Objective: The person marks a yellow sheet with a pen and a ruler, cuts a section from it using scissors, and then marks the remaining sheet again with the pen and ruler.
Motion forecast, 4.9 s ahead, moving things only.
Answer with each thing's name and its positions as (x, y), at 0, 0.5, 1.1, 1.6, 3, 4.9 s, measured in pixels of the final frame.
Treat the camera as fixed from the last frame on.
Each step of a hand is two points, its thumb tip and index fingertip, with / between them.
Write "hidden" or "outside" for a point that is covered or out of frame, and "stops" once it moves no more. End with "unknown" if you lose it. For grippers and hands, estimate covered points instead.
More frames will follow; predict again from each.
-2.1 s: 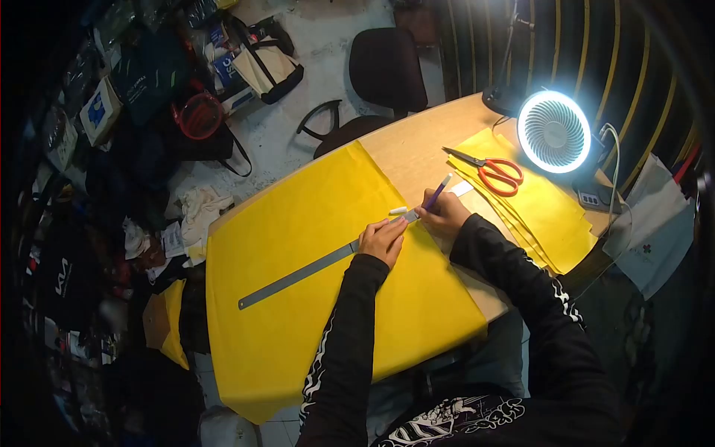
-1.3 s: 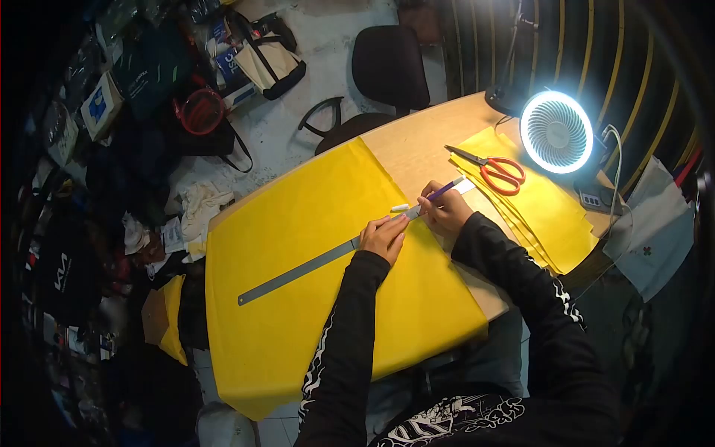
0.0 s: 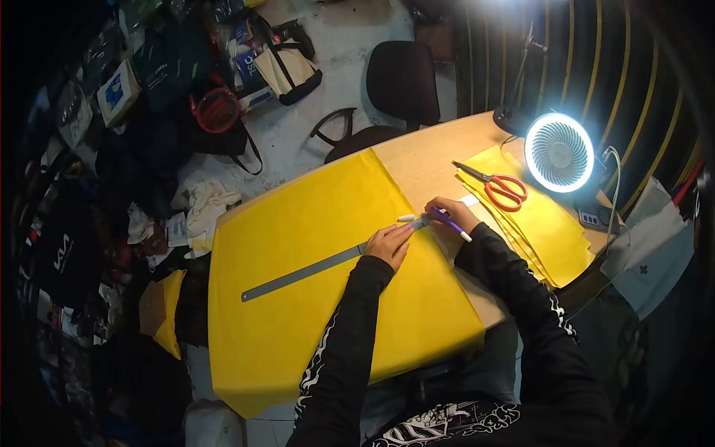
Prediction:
left hand: (406, 245)/(412, 229) (408, 250)/(409, 238) (354, 274)/(356, 263) (361, 272)/(360, 259) (408, 232)/(407, 224) (408, 231)/(407, 223)
right hand: (436, 221)/(431, 210) (435, 222)/(430, 211) (435, 222)/(430, 212) (434, 216)/(430, 208) (432, 223)/(436, 221) (429, 225)/(436, 224)

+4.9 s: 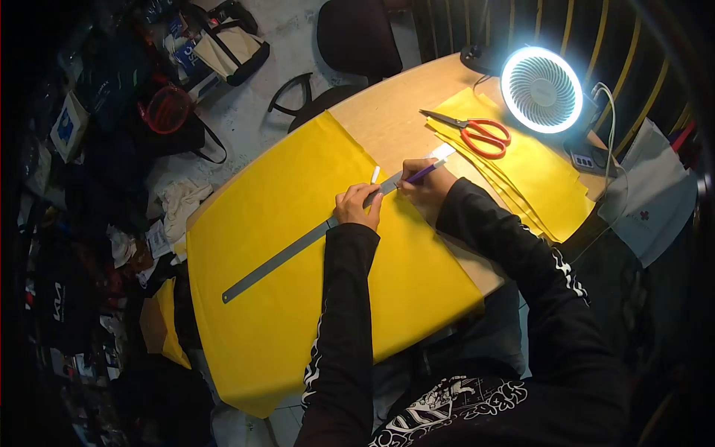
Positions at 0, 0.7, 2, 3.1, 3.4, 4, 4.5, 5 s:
long steel ruler: (337, 220) (338, 220) (328, 226) stops
purple pen with white end: (421, 174) (421, 174) (433, 155) (350, 214) stops
left hand: (379, 196)/(376, 188) (379, 196)/(376, 188) (316, 229)/(314, 214) (318, 240)/(318, 231) stops
right hand: (401, 187)/(409, 184) (402, 188)/(410, 185) (404, 160)/(407, 162) (334, 232)/(340, 228) stops

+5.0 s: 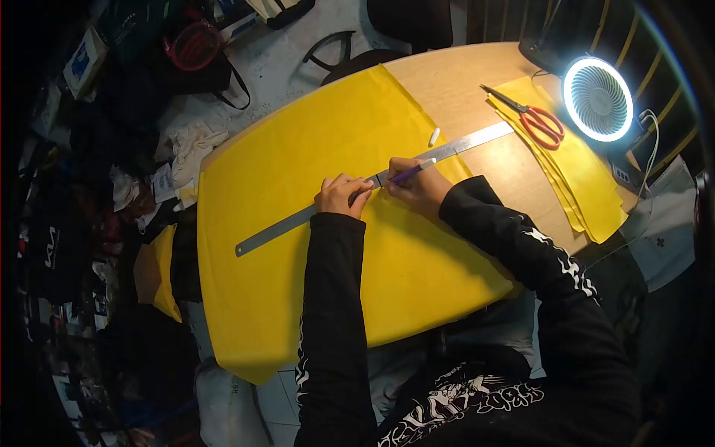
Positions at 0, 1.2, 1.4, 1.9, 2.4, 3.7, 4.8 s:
long steel ruler: (375, 181) (378, 181) (378, 181) (380, 188) (380, 191) (391, 201) (446, 214)
purple pen with white end: (409, 172) (564, 110) (552, 102) (487, 145) (474, 145) (519, 202) (620, 256)
left hand: (366, 194)/(368, 184) (344, 206)/(336, 189) (327, 213)/(321, 199) (324, 224)/(321, 208) (325, 222)/(320, 205) (326, 220)/(321, 194) (320, 207)/(317, 198)
right hand: (389, 188)/(398, 184) (548, 88)/(546, 90) (530, 84)/(529, 86) (479, 154)/(478, 134) (477, 155)/(472, 139) (506, 192)/(508, 186) (609, 256)/(618, 253)

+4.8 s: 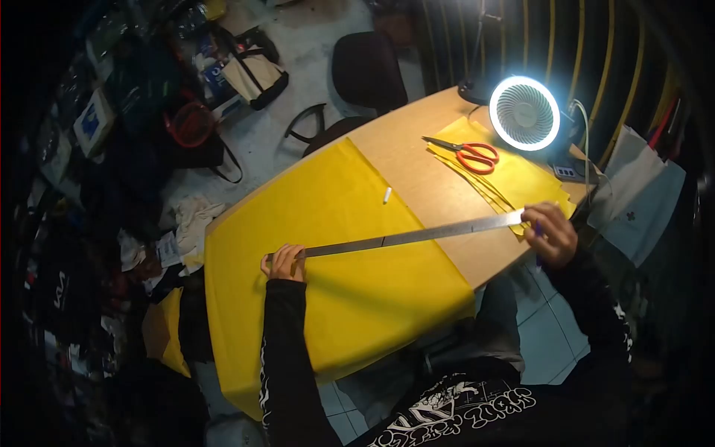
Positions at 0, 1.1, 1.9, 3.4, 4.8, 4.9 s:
long steel ruler: (383, 241) (304, 251) (322, 249) (328, 251) stops
purple pen with white end: (538, 235) (361, 194) (401, 322) (427, 365) stops
left hand: (301, 255)/(299, 248) (331, 353)/(336, 361) (368, 323)/(354, 314) (348, 310)/(331, 299) (341, 293)/(311, 241) (341, 294)/(311, 241)
right hand: (530, 239)/(532, 232) (347, 186)/(348, 179) (380, 324)/(377, 310) (403, 373)/(404, 361) stops

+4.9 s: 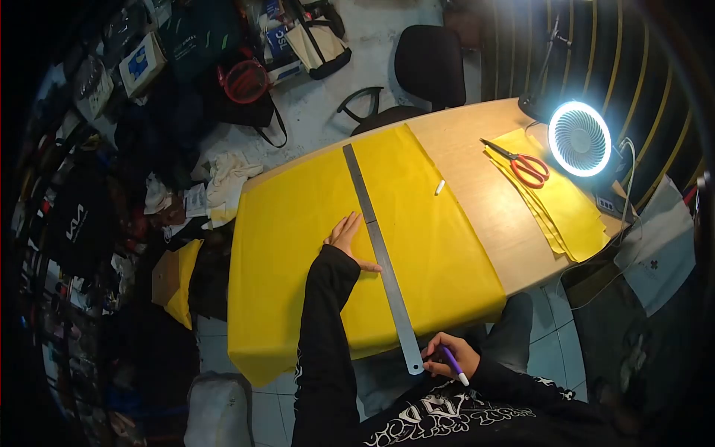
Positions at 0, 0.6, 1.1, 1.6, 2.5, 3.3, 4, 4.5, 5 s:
long steel ruler: (374, 232) (374, 233) (375, 234) (375, 234) (410, 213) (392, 248) (367, 232) (377, 238) (375, 232)
purple pen with white end: (454, 362) (453, 361) (452, 363) (466, 367) (544, 310) (529, 100) (455, 333) (458, 356) (450, 349)
right hand: (426, 366)/(430, 354) (426, 368)/(430, 355) (425, 371)/(430, 355) (435, 370)/(441, 357) (510, 300)/(518, 293) (519, 85)/(508, 101) (419, 336)/(432, 322) (424, 350)/(438, 339) (417, 343)/(434, 335)

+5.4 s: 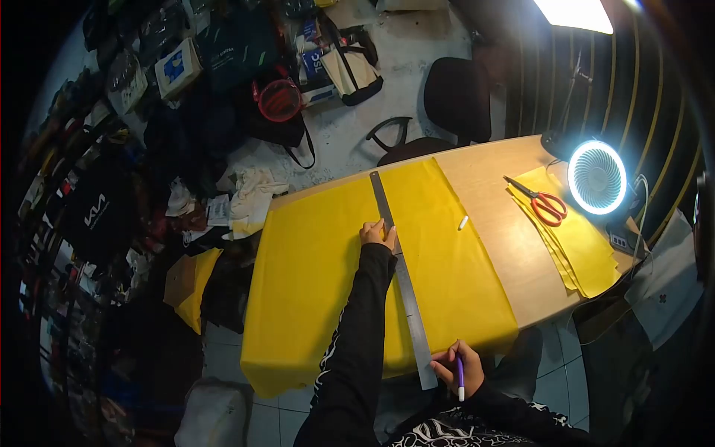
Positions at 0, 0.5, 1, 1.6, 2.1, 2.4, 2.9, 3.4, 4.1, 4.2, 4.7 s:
purple pen with white end: (460, 373) (456, 376) (448, 383) (449, 383) (449, 384) (449, 382) (458, 383) (467, 382) stops
left hand: (394, 229)/(383, 221) (395, 232)/(385, 223) (395, 231)/(386, 221) (396, 230)/(387, 221) (396, 230)/(387, 221) (397, 231)/(388, 221) (401, 236)/(393, 223) (407, 241)/(397, 223) stops
right hand: (433, 364)/(450, 358) (432, 366)/(450, 361) (426, 367)/(443, 364) (426, 370)/(444, 364) (427, 370)/(444, 365) (427, 369)/(444, 365) (436, 369)/(453, 366) (447, 369)/(464, 365) stops

